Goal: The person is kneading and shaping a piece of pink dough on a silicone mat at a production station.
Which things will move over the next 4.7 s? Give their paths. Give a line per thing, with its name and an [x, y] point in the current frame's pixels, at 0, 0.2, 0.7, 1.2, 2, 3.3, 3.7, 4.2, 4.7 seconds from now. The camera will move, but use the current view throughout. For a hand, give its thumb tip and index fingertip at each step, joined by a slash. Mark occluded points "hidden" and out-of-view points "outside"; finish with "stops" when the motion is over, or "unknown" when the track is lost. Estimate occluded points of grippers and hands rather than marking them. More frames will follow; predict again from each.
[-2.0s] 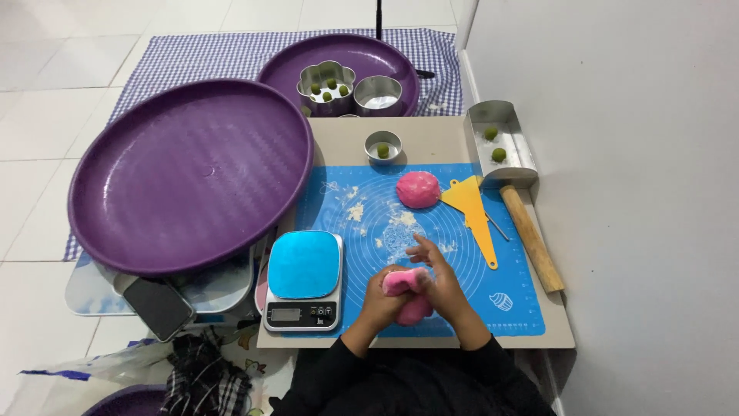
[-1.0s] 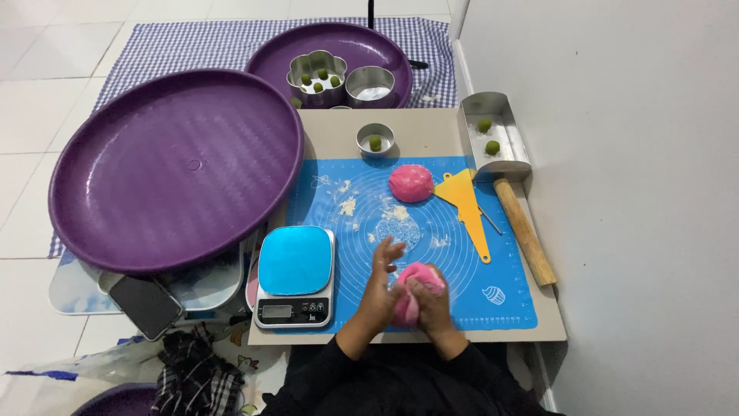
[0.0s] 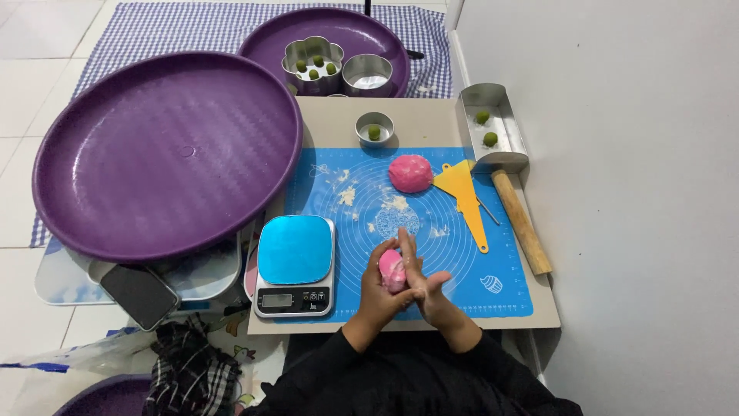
light pink dough lump: [393, 270] [393, 278] [386, 280] [418, 277] [428, 310] [449, 260] [407, 302] [420, 289] [412, 297]
left hand: [424, 296]/[393, 239] [419, 287]/[399, 249] [383, 251]/[378, 235] [378, 248]/[417, 254] [447, 346]/[442, 273] [399, 269]/[404, 260] [412, 269]/[434, 282] [416, 284]/[419, 255] [409, 283]/[416, 275]
right hand: [453, 278]/[400, 229] [463, 272]/[406, 234] [390, 341]/[427, 277] [406, 280]/[423, 262] [472, 335]/[451, 262] [442, 244]/[456, 246] [389, 329]/[395, 325] [427, 293]/[436, 260] [406, 281]/[403, 244]

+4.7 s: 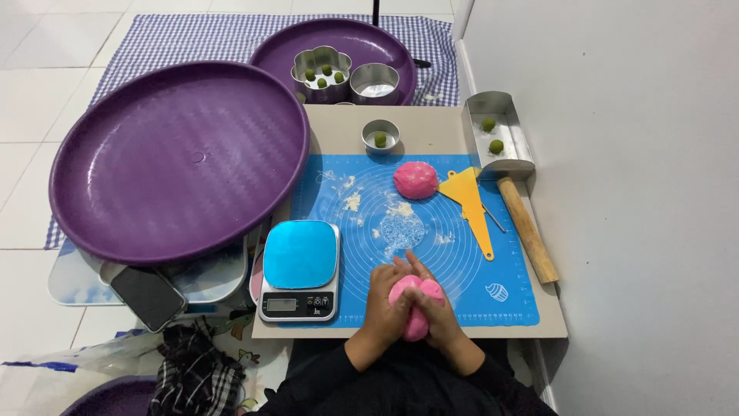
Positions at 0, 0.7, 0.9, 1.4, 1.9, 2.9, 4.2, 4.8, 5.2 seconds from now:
light pink dough lump: [415, 304] [433, 295] [428, 295] [422, 295] [428, 316] [404, 322] [420, 305] [410, 300] [349, 294]
left hand: [411, 290]/[419, 282] [443, 310]/[429, 269] [433, 295]/[424, 287] [414, 280]/[411, 286] [449, 333]/[454, 286] [368, 296]/[373, 249] [416, 300]/[423, 272] [426, 307]/[415, 273] [336, 283]/[344, 268]
right hand: [409, 288]/[406, 251] [439, 289]/[434, 278] [466, 297]/[433, 268] [428, 277]/[413, 252] [467, 307]/[477, 250] [386, 335]/[374, 288] [429, 311]/[439, 266] [419, 285]/[416, 271] [402, 249]/[425, 216]

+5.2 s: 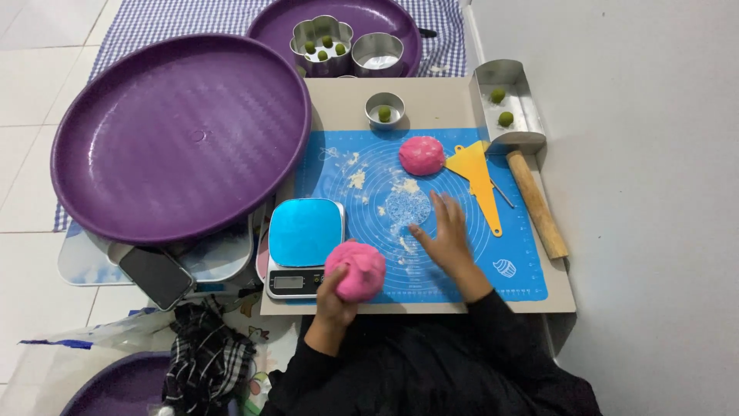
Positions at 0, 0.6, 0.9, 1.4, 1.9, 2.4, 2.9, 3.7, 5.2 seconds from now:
light pink dough lump: [354, 270] [330, 275] [334, 278] [357, 273] [410, 238] [411, 240] [446, 221] [414, 237] [418, 226]
left hand: [342, 260]/[349, 245] [289, 259]/[336, 241] [294, 258]/[342, 244] [324, 251]/[360, 240] [385, 212]/[423, 209] [380, 219]/[422, 218] [377, 213]/[423, 204] [392, 217]/[420, 216] [412, 231]/[408, 203]
right hand: [408, 225]/[432, 191] [348, 207]/[361, 168] [340, 187]/[342, 160] [403, 158]/[394, 156] [397, 219]/[396, 203] [397, 230]/[405, 232] [459, 193]/[452, 200] [419, 211]/[418, 209] [408, 223]/[413, 229]

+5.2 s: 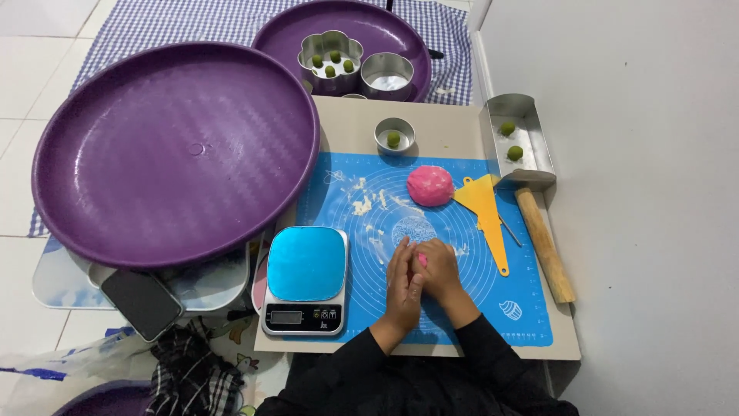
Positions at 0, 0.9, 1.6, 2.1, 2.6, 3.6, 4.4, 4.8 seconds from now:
light pink dough lump: [423, 265] [424, 266] [419, 274] [417, 272] [418, 266] [419, 261] [429, 278] [421, 245]
left hand: [419, 274]/[415, 242] [432, 274]/[421, 238] [422, 264]/[423, 256] [461, 294]/[444, 249] [455, 298]/[448, 238] [414, 237]/[416, 242] [390, 257]/[401, 218] [388, 238]/[404, 222]
right hand: [411, 258]/[415, 264] [424, 270]/[421, 221] [420, 250]/[408, 237] [447, 242]/[430, 222] [477, 232]/[456, 217] [459, 238]/[443, 225] [415, 266]/[426, 264] [404, 240]/[419, 235]

